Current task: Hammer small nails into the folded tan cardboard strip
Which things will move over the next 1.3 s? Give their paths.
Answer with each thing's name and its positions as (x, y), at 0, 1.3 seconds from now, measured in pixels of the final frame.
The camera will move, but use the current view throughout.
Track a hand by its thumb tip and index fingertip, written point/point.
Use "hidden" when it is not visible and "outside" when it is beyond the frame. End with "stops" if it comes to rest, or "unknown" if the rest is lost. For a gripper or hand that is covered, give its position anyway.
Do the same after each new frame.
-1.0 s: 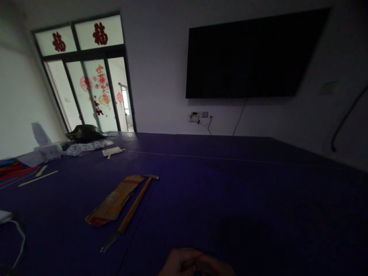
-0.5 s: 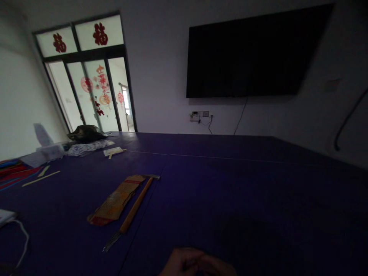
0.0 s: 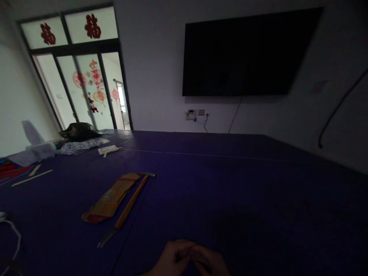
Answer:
left hand: (193, 260)/(201, 255) (191, 254)/(196, 249)

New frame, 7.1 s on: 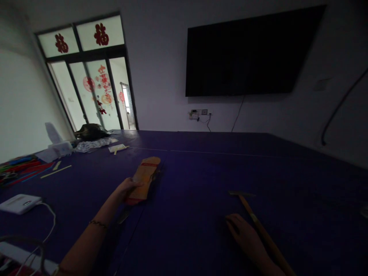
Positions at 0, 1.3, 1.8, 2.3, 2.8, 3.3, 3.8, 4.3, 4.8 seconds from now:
right hand: (228, 222)/(224, 220) (227, 222)/(228, 211) (223, 224)/(224, 211) (225, 224)/(228, 207) (226, 225)/(227, 210) (227, 225)/(225, 212) (220, 235)/(212, 223) (219, 235)/(212, 221) (218, 250)/(211, 222)

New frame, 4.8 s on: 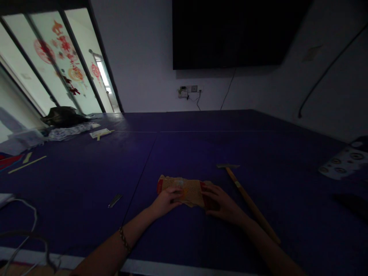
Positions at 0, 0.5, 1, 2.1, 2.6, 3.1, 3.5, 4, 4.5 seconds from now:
left hand: (181, 205)/(185, 197) (182, 204)/(185, 197) (182, 204)/(185, 197) (144, 207)/(148, 198) (127, 214)/(128, 202) (125, 213)/(123, 202) (124, 214)/(125, 205) stops
right hand: (206, 213)/(200, 193) (207, 210)/(201, 193) (207, 208)/(201, 190) (217, 191)/(213, 185) (217, 191)/(212, 187) stops

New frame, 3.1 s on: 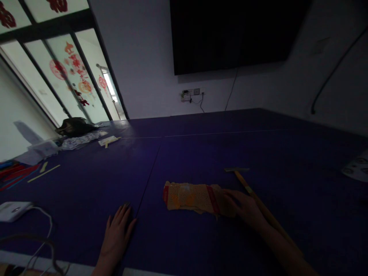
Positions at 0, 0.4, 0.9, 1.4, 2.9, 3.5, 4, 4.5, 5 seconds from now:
left hand: (133, 220)/(131, 209) (133, 221)/(133, 212) (132, 224)/(136, 216) (132, 222)/(134, 215) (133, 221)/(132, 224) (161, 235)/(161, 237) (212, 190)/(209, 187) (215, 194)/(217, 195) (219, 198)/(219, 198)
right hand: (226, 197)/(221, 193) (227, 197)/(221, 193) (226, 197)/(221, 194) (226, 197)/(221, 194) (226, 197)/(221, 194) (205, 226)/(199, 218) (213, 185)/(213, 185) (215, 190)/(216, 189) (222, 199)/(218, 197)

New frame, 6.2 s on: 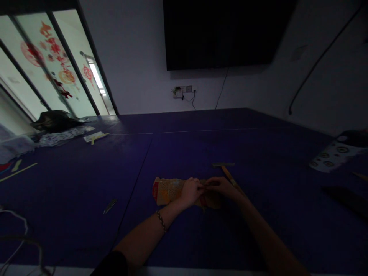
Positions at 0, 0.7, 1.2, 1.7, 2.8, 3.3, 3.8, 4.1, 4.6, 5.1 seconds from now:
wooden-handled hammer: (238, 189) (238, 189) (241, 195) (258, 202) hidden hidden hidden (244, 184) (232, 188) (222, 209)
right hand: (206, 189)/(205, 188) (215, 181)/(214, 178) (232, 184)/(238, 185) (258, 212)/(253, 194) unknown

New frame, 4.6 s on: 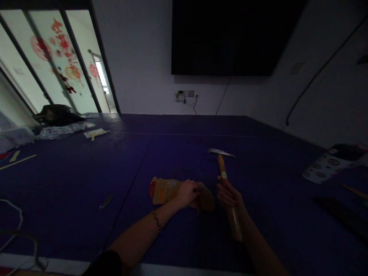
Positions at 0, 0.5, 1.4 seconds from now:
wooden-handled hammer: (226, 187) (218, 202) (218, 211)
right hand: (224, 181)/(218, 181) (212, 205)/(210, 204) (211, 219)/(209, 214)

